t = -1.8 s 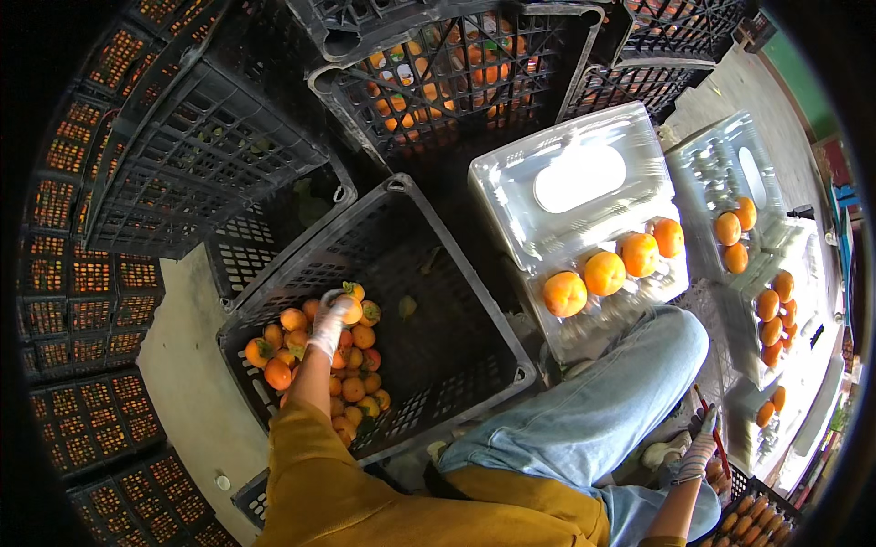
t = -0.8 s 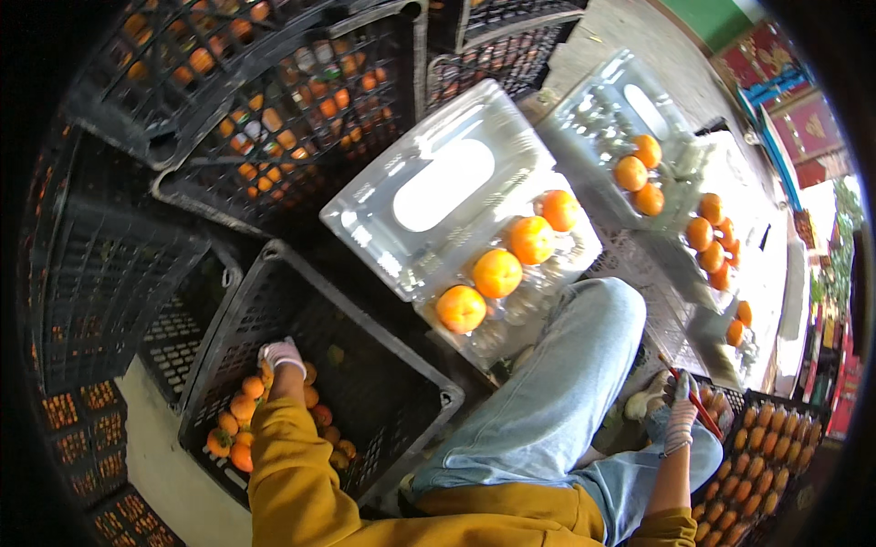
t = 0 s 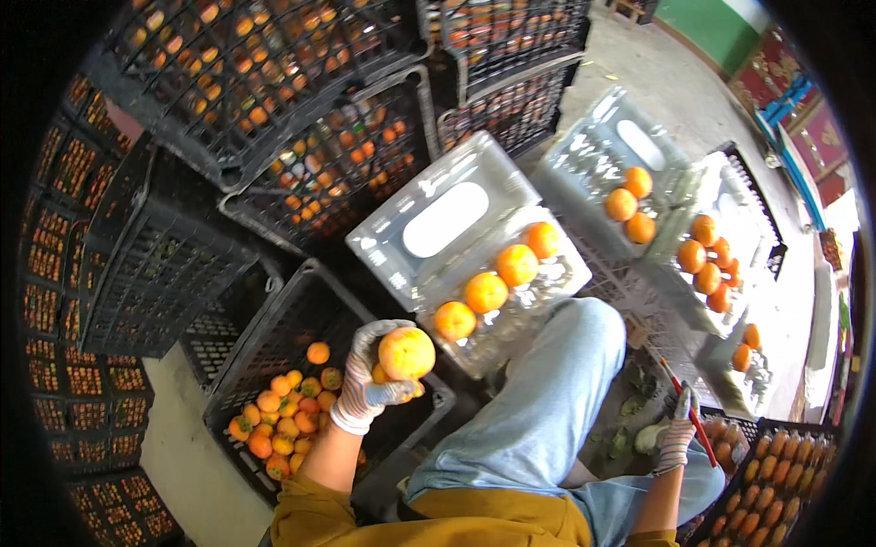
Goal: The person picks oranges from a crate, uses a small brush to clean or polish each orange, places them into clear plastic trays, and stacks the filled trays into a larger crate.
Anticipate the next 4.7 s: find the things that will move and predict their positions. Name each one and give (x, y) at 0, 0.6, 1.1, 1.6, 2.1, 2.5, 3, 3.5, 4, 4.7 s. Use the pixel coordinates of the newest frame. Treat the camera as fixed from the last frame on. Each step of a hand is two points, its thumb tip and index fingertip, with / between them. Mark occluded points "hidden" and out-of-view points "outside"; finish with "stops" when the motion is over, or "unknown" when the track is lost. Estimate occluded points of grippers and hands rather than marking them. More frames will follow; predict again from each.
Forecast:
red-handled brush: (687, 408) (688, 475) (690, 464) (698, 455) (689, 442) (697, 452) (685, 465) (679, 465) (684, 456) (683, 443)
orange persimmon: (407, 353) (644, 383) (660, 379) (660, 208) (647, 201) (655, 204) stops
orange persimmon: (390, 382) (616, 422) (634, 414) (641, 366) (643, 318) (643, 279) (637, 387) (630, 376) (713, 311) (729, 314)
left hand: (412, 389)/(390, 326) (635, 367)/(649, 386) (657, 376)/(660, 376) (664, 231)/(652, 192) (642, 205)/(637, 180) (650, 253)/(657, 253) (643, 346)/(658, 373) (634, 339)/(647, 363) (711, 332)/(725, 289) (716, 311)/(730, 274)
right hand: (677, 396)/(685, 386) (684, 448)/(683, 445) (690, 442)/(690, 439) (708, 439)/(700, 437) (697, 437)/(689, 435) (704, 435)/(695, 433) (680, 437)/(678, 433) (677, 436)/(677, 434) (687, 434)/(684, 433) (690, 424)/(685, 423)

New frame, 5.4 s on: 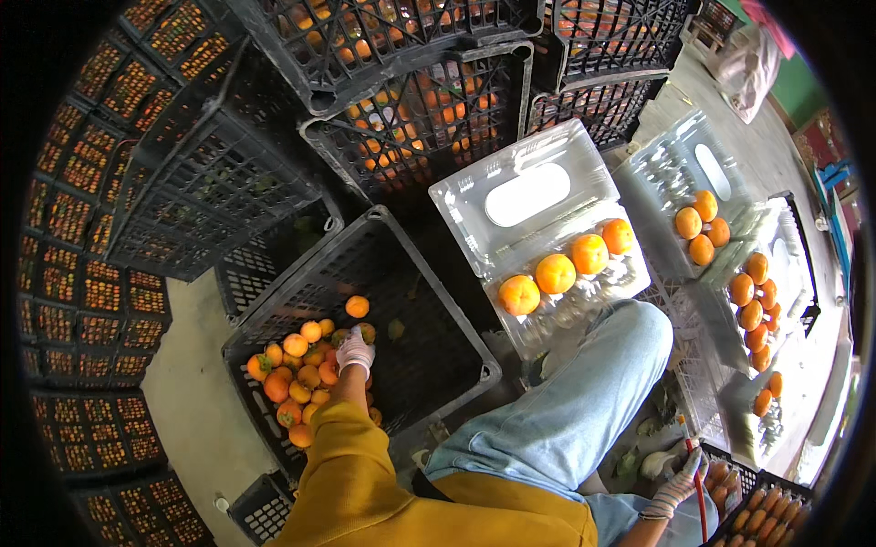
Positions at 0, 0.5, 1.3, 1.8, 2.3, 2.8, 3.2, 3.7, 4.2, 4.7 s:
red-handled brush: (698, 490) (696, 487) (695, 451) (657, 389) (730, 476) (709, 497) (705, 503) (704, 508) (703, 497) (701, 492)
orange persimmon: hidden hidden (362, 302) (651, 350) (702, 388) (705, 395) (775, 349) (776, 335) stops
orange persimmon: hidden (361, 338) (366, 330) (668, 388) (712, 417) (713, 432) (715, 423) (717, 413) (719, 405) (721, 406)
left hand: (371, 347)/(354, 325) (354, 317)/(357, 320) (350, 300)/(371, 296) (649, 332)/(668, 334) (706, 374)/(706, 382) (709, 400)/(704, 390) (767, 367)/(780, 333) (781, 342)/(780, 319) (701, 367)/(699, 388) (703, 372)/(700, 392)
right hand: (698, 451)/(694, 449) (695, 453)/(690, 456) (692, 419)/(690, 421) (654, 367)/(658, 367) (737, 452)/(734, 453) (718, 470)/(717, 470) (718, 482)/(714, 482) (717, 489)/(712, 489) (714, 474)/(712, 474) (711, 463)/(710, 464)

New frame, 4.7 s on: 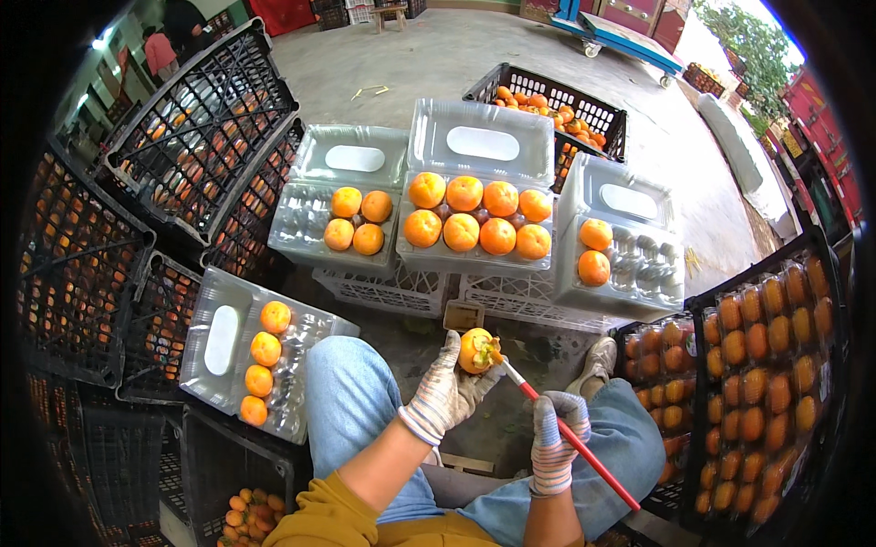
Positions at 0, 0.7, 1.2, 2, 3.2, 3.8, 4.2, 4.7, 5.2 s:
red-handled brush: (564, 431) (563, 406) (559, 397) (570, 397) (511, 348) (503, 331) stops
orange persimmon: (476, 351) (308, 227) stops
left hand: (448, 332)/(484, 341) (319, 238)/(295, 220) (343, 219)/(336, 188) (535, 228)/(531, 197) (380, 222)/(360, 205) (462, 304)/(446, 301) (456, 305)/(449, 294) (450, 301)/(444, 293) (374, 256)/(380, 252)
right hand: (540, 401)/(545, 400) (556, 389)/(559, 391) (542, 386)/(546, 388) (540, 381)/(542, 381) (488, 330)/(485, 335) (535, 314)/(545, 317) (545, 328)/(546, 327) (542, 329)/(549, 323) (549, 286)/(548, 277)

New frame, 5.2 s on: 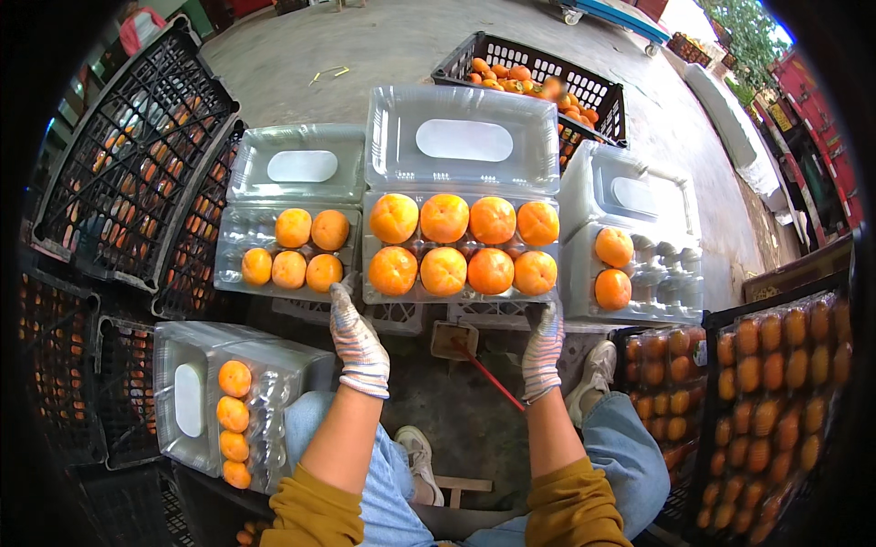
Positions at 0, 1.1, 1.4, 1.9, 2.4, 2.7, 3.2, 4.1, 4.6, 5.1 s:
orange persimmon: (535, 272) (535, 272) (535, 272) (535, 272) (535, 272) (535, 272) (541, 293) (619, 536) (606, 521) (635, 521)
orange persimmon: (538, 223) (538, 223) (538, 223) (538, 223) (538, 223) (538, 223) (554, 245) (642, 500) (622, 485) (640, 493)
clear plastic clamshell tray: (463, 219) (453, 230) (459, 227) (463, 252) (461, 258) (463, 255) (480, 254) (565, 487) (535, 489) (558, 509)
left hand: (333, 293)/(342, 279) (409, 101)/(416, 88) (413, 95)/(413, 85) (393, 317)/(400, 275) (442, 195)/(401, 188) (391, 245)/(376, 236) (408, 270)/(402, 247) outside/(501, 506) outside/(447, 521) outside/(487, 530)
right hand: (545, 304)/(542, 290) (542, 328)/(546, 317) (551, 326)/(559, 313) (501, 338)/(518, 307) (468, 347)/(474, 318) (475, 344)/(479, 317) (509, 343)/(479, 322) outside/(621, 543) outside/(563, 538) outside/(567, 539)

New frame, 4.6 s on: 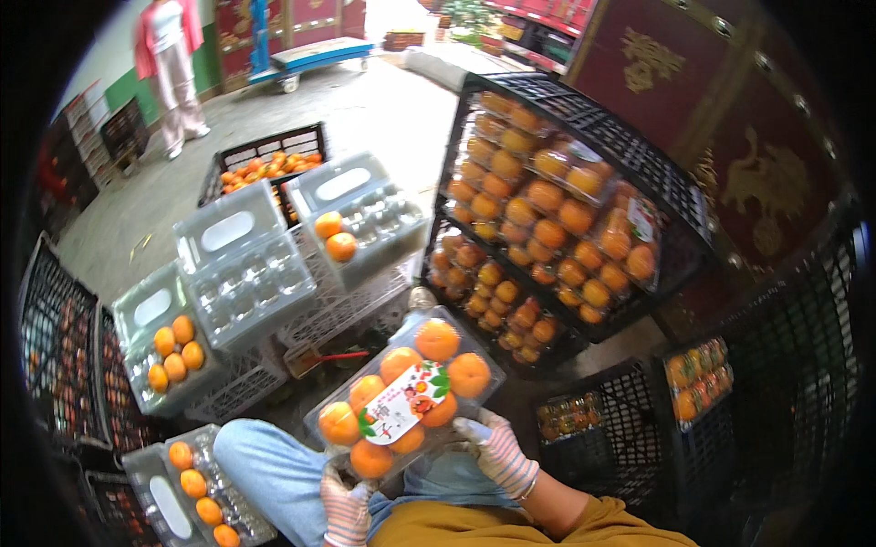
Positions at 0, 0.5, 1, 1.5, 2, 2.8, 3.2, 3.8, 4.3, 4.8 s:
red-handled brush: (339, 357) (339, 357) (339, 357) (339, 357) (339, 357) (339, 357) (339, 357) (339, 357) (358, 353) (354, 329)
orange persimmon: (468, 375) (481, 354) (594, 291) (646, 264) hidden hidden hidden hidden hidden hidden
orange persimmon: (437, 339) (447, 330) (559, 263) (612, 239) hidden hidden hidden hidden hidden hidden
clear plastic clamshell tray: (404, 398) (432, 396) (558, 342) (628, 305) (614, 228) (590, 171) (582, 167) hidden hidden hidden
left hand: (381, 477)/(356, 458) (362, 453)/(358, 427) (493, 364)/(490, 335) (573, 208)/(581, 180) (576, 232)/(577, 205) (566, 241)/(582, 213) (583, 245)/(594, 213) (330, 365)/(331, 345) outside outside
right hand: (460, 421)/(450, 412) (469, 415)/(460, 412) (581, 394)/(583, 344) (667, 352)/(651, 322) (657, 235)/(636, 219) (605, 209)/(625, 192) (597, 189)/(622, 183) (375, 364)/(368, 354) (356, 341)/(350, 355) (334, 332)/(339, 333)

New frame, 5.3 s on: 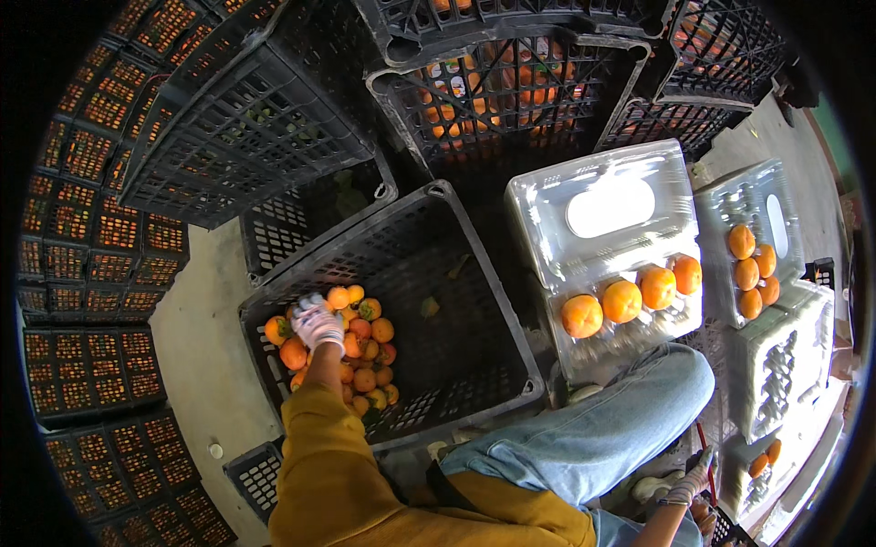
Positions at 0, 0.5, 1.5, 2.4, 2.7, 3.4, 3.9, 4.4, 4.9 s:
red-handled brush: (706, 458) (705, 462) (707, 525) (680, 519) (680, 519) (700, 504) (685, 480) (684, 484) (690, 502)
orange persimmon: hidden (449, 307) (731, 430) (771, 470) stops
orange persimmon: hidden hidden hidden hidden hidden hidden hidden (389, 323) (676, 407)
left hand: (340, 316)/(315, 300) (457, 338)/(444, 280) (738, 425)/(734, 417) (770, 448)/(783, 438) (762, 449)/(772, 443) (740, 314)/(745, 284) (354, 346)/(348, 321) (370, 313)/(395, 311) (672, 411)/(691, 383)
right hand: (714, 447)/(706, 450) (711, 457)/(706, 454) (716, 511)/(714, 513) (699, 503)/(693, 504) (698, 503)/(692, 505) (708, 492)/(704, 491) (680, 473)/(685, 469) (682, 486)/(695, 477) (695, 490)/(693, 488)

